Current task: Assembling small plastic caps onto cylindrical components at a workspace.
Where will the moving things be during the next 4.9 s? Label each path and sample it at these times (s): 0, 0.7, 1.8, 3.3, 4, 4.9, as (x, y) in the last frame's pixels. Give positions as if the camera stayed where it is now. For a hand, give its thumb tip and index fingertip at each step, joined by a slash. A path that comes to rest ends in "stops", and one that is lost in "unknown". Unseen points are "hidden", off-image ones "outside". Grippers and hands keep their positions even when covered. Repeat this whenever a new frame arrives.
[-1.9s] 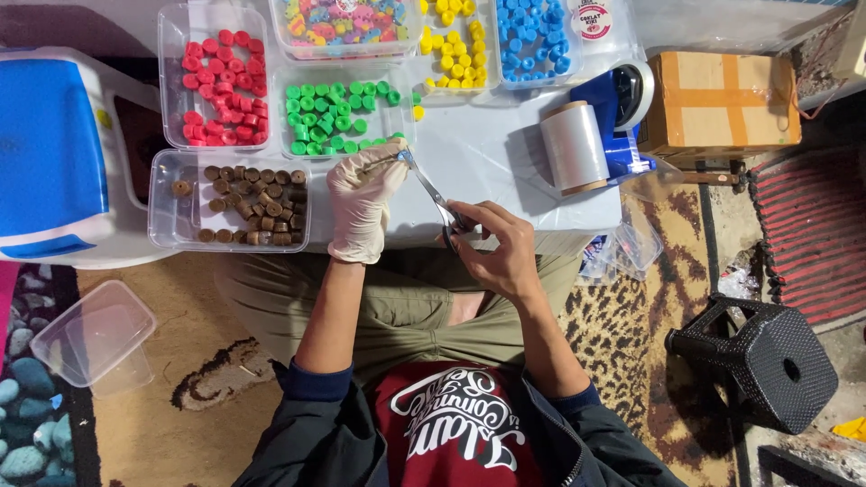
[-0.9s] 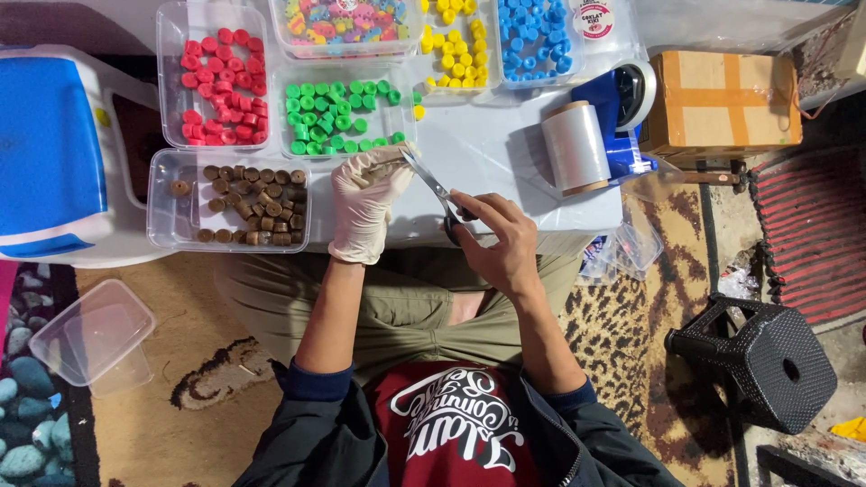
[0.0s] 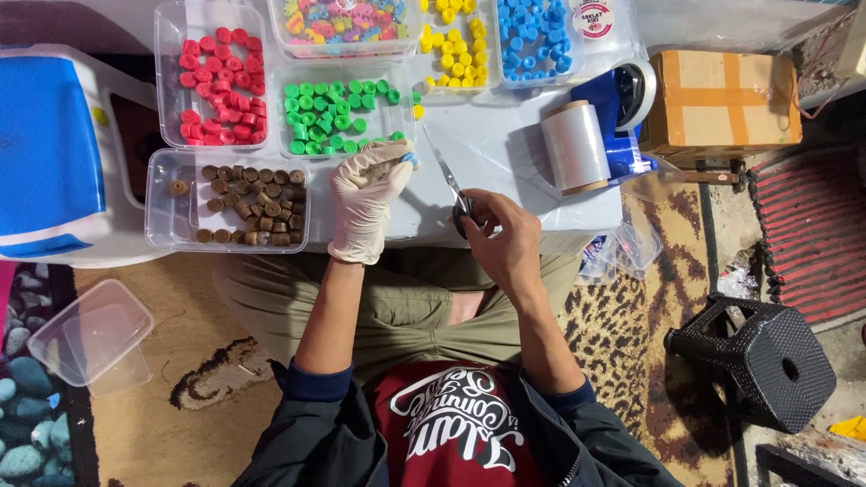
small brown cylinder with blue cap: (394, 164) (404, 165) (409, 170) stops
left hand: (414, 162)/(405, 148) (424, 169)/(416, 152) (430, 170)/(425, 159) (430, 175)/(426, 163) (425, 172)/(422, 163) (421, 173)/(419, 161)
right hand: (463, 220)/(462, 190) (457, 194)/(447, 179) (435, 176)/(430, 167) (435, 173)/(433, 167) (432, 176)/(434, 169) (429, 180)/(430, 166)

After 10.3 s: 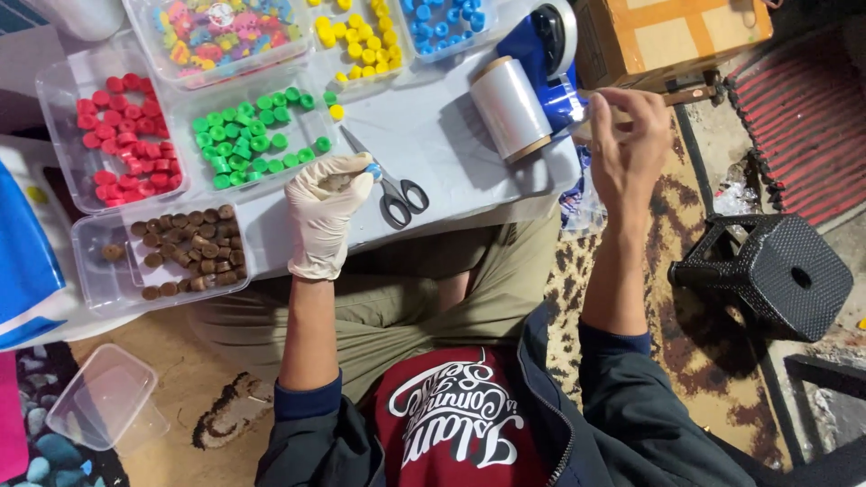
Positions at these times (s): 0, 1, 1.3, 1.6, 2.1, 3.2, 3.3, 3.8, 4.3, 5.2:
small brown cylinder with blue cap: (360, 173) (406, 175) (406, 174) (405, 173) stops
left hand: (368, 182)/(361, 163) (414, 183)/(411, 165) (414, 183)/(411, 165) (413, 184)/(410, 164) (415, 176)/(407, 165) stops
right hand: (594, 95)/(596, 98) (581, 92)/(584, 99) (579, 106)/(578, 95) (585, 118)/(583, 102) (580, 130)/(598, 107) (422, 177)/(419, 167) (418, 176)/(415, 165) (421, 173)/(433, 149) (419, 171)/(430, 150) (408, 170)/(423, 152)

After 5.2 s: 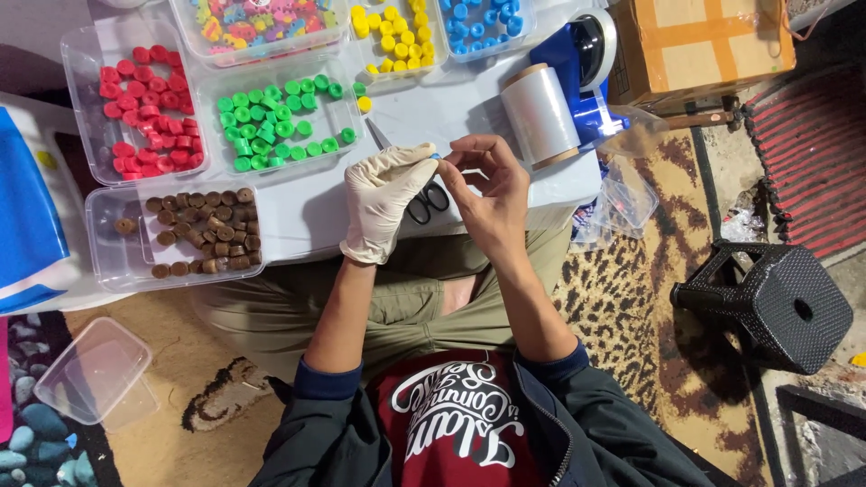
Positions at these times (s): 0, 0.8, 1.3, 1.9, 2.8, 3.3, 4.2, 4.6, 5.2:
small brown cylinder with blue cap: (426, 161) (425, 163) (425, 165) (420, 165) (404, 151) (407, 152) (418, 163) stops
left hand: (442, 168)/(427, 154) (436, 163)/(420, 155) (424, 157)/(419, 152) (425, 163)/(415, 152) (403, 149)/(400, 137) (409, 151)/(404, 139) (420, 156)/(411, 152) (424, 165)/(413, 148) (434, 176)/(414, 139)
right hand: (435, 162)/(451, 145) (436, 163)/(436, 151) (435, 169)/(439, 149) (443, 171)/(440, 159) outside/(618, 471) (541, 355)/(549, 341) (428, 149)/(425, 143) (429, 144)/(427, 141) (439, 149)/(435, 150)

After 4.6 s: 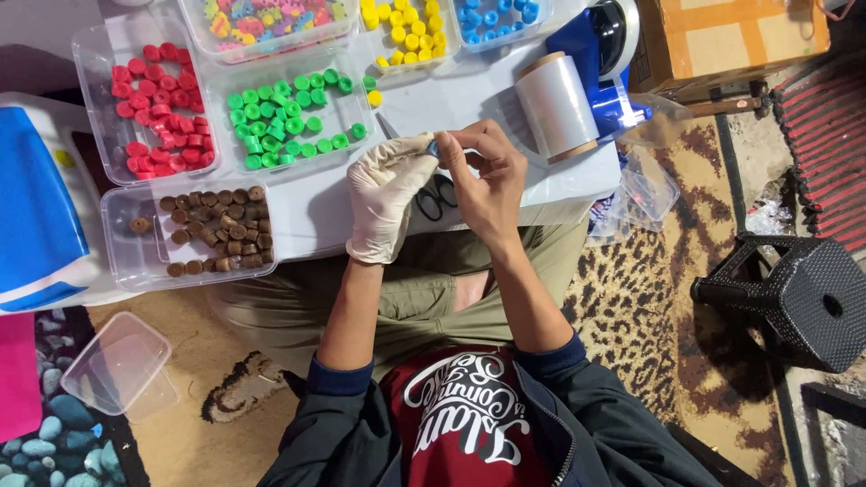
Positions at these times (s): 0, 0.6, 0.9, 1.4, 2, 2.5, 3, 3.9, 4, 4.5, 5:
left hand: (433, 158)/(422, 140) (444, 169)/(423, 131) (441, 171)/(422, 132) (447, 171)/(430, 132) (445, 167)/(430, 131) (446, 167)/(430, 131) (446, 168)/(430, 133) (439, 170)/(421, 137) (439, 170)/(420, 137) (436, 167)/(426, 146) (429, 162)/(421, 146)
right hand: (438, 136)/(436, 133) (448, 141)/(445, 142) (450, 142)/(448, 147) (451, 139)/(448, 143) (450, 138)/(445, 145) (443, 146)/(444, 144) (445, 146)/(445, 149) (442, 143)/(437, 150) (431, 151)/(436, 151) (437, 152)/(436, 148) (443, 150)/(436, 140)

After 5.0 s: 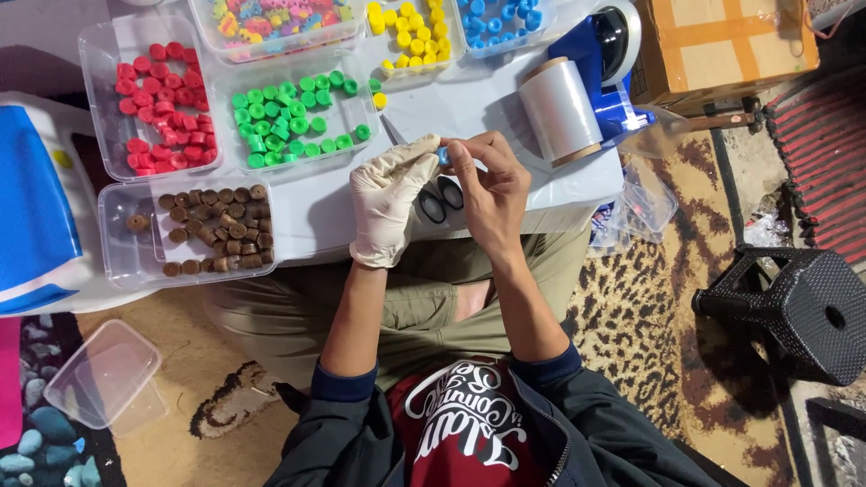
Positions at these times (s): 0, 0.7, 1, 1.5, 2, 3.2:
right hand: (452, 144)/(445, 136) (433, 164)/(440, 131) (432, 163)/(437, 136) (444, 157)/(448, 152) (442, 157)/(447, 148) (437, 158)/(442, 155)

